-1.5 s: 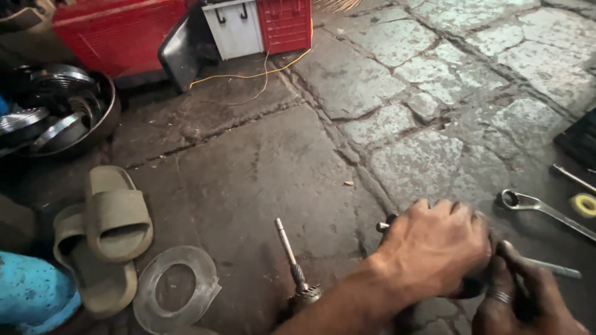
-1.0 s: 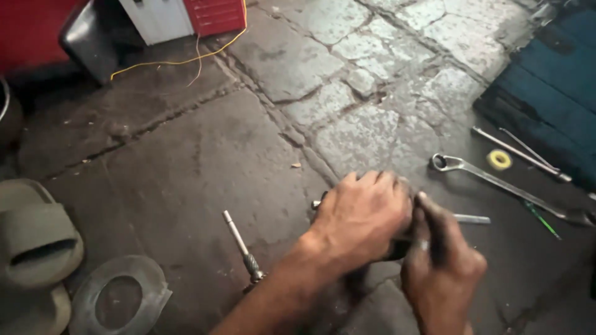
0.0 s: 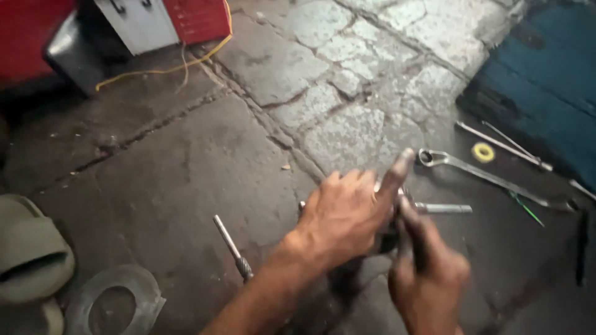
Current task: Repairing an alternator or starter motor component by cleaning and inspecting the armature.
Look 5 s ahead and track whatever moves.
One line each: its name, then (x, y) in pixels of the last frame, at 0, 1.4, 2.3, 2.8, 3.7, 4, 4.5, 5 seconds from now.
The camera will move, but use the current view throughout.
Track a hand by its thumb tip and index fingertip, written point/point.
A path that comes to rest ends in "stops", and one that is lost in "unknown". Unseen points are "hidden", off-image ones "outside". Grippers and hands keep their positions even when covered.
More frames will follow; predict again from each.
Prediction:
strip of sandpaper: (400, 205) (398, 206) (400, 219) (399, 204) (398, 210) (402, 210) (400, 227) (401, 215)
left hand: (385, 209)/(402, 145) (379, 213)/(404, 151) (388, 211)/(407, 152) (382, 211)/(408, 150) (377, 225)/(408, 161) (384, 221)/(409, 164) (391, 215)/(409, 163) (390, 215)/(408, 165)
right hand: (402, 226)/(404, 202) (399, 221)/(401, 196) (402, 241)/(407, 211) (404, 234)/(402, 198) (401, 230)/(402, 195) (405, 226)/(409, 195) (403, 251)/(407, 216) (406, 237)/(409, 199)

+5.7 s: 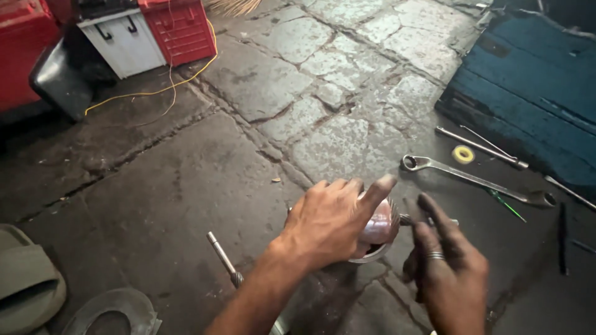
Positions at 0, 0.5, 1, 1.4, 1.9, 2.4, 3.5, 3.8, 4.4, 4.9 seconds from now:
strip of sandpaper: (418, 216) (401, 203) (389, 203) (387, 207) (382, 230) (413, 325) outside outside outside (371, 323)
left hand: (361, 235)/(385, 173) (363, 232)/(383, 173) (363, 227)/(376, 173) (356, 229)/(376, 174) (360, 244)/(394, 174) outside/(433, 324) outside/(297, 293) (200, 328)/(290, 270) (240, 258)/(337, 204) outside/(329, 255)
right hand: (417, 229)/(422, 200) (402, 212)/(401, 228) (387, 211)/(404, 228) (383, 214)/(399, 226) (390, 245)/(388, 258) (435, 303)/(397, 324) outside outside unknown

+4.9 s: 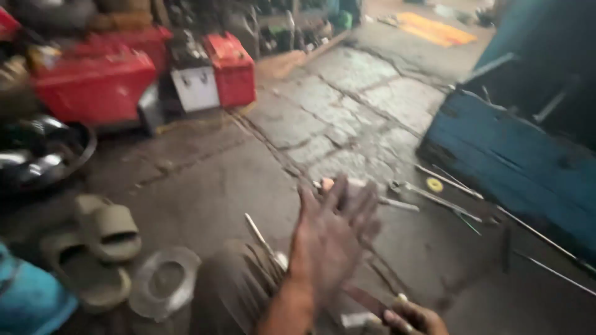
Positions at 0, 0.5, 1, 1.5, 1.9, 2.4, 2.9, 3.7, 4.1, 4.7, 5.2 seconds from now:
copper-wound armature: (354, 193) (354, 193) (362, 193) (358, 200) stops
strip of sandpaper: (367, 301) (404, 276) (401, 244) (383, 218) (378, 209) (374, 203) (373, 209) (376, 216) (376, 216) (369, 229) (380, 231)
left hand: (301, 197)/(346, 184) (397, 258)/(394, 256) (367, 178)/(365, 168) (363, 216)/(361, 190) (358, 210)/(360, 193) (360, 207)/(358, 195) (359, 203)/(357, 192) (359, 206)/(358, 195) (358, 206)/(358, 195) (357, 204)/(357, 191) (358, 209)/(358, 194)
right hand: (382, 317)/(387, 315) (418, 283)/(411, 276) (408, 223)/(401, 218) (387, 203)/(388, 204) (378, 201)/(383, 203) (377, 199)/(382, 201) (374, 198)/(379, 200) (376, 196)/(380, 199) (375, 193)/(379, 196) (374, 202)/(380, 205) (381, 214)/(385, 214)

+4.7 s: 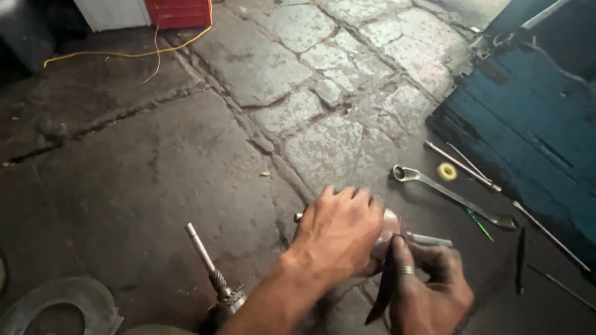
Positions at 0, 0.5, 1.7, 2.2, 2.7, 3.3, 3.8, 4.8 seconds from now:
strip of sandpaper: (385, 284) (398, 278) (415, 334) (398, 272) (384, 277) (395, 242) (390, 236) (391, 223)
left hand: (367, 235)/(368, 213) (367, 242)/(369, 218) (418, 324)/(414, 304) (407, 284)/(384, 259) (392, 269)/(382, 259) (380, 229)/(370, 204) (364, 261)/(374, 204) (364, 261)/(368, 210)
right hand: (398, 236)/(407, 243) (403, 251)/(410, 250) outside (408, 286)/(417, 269) (379, 283)/(397, 258) (402, 249)/(416, 236) (393, 245)/(401, 230) (390, 238)/(399, 224)

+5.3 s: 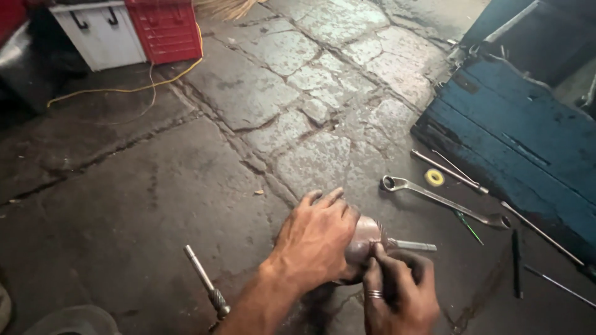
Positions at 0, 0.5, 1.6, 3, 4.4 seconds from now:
strip of sandpaper: (373, 248) (376, 251) (361, 249) (351, 223) (350, 223)
left hand: (349, 263)/(349, 216) (349, 260)/(348, 217) (350, 279)/(344, 208) (343, 267)/(335, 227) (341, 264)/(336, 228)
right hand: (371, 259)/(378, 245) (374, 260)/(380, 248) (362, 263)/(369, 241) (362, 261)/(355, 227) (362, 265)/(355, 226)

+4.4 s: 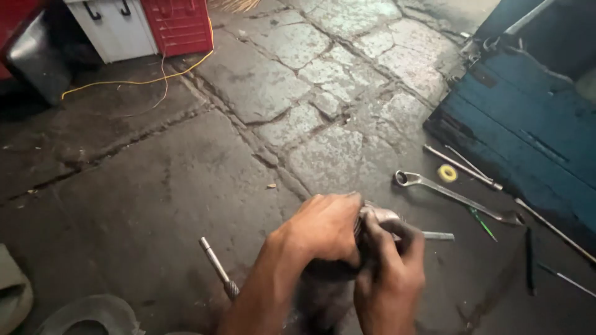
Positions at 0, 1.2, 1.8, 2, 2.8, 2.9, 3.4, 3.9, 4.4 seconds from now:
strip of sandpaper: (364, 219) (363, 220) (370, 235) (370, 229) (371, 234) (372, 235) (372, 218) (375, 217) (384, 225)
right hand: (376, 261)/(369, 221) (378, 255)/(369, 218) (380, 268)/(373, 228) (377, 261)/(373, 224) (371, 255)/(374, 223) (375, 262)/(376, 228) (372, 247)/(377, 214) (373, 247)/(379, 213) (365, 266)/(388, 225)

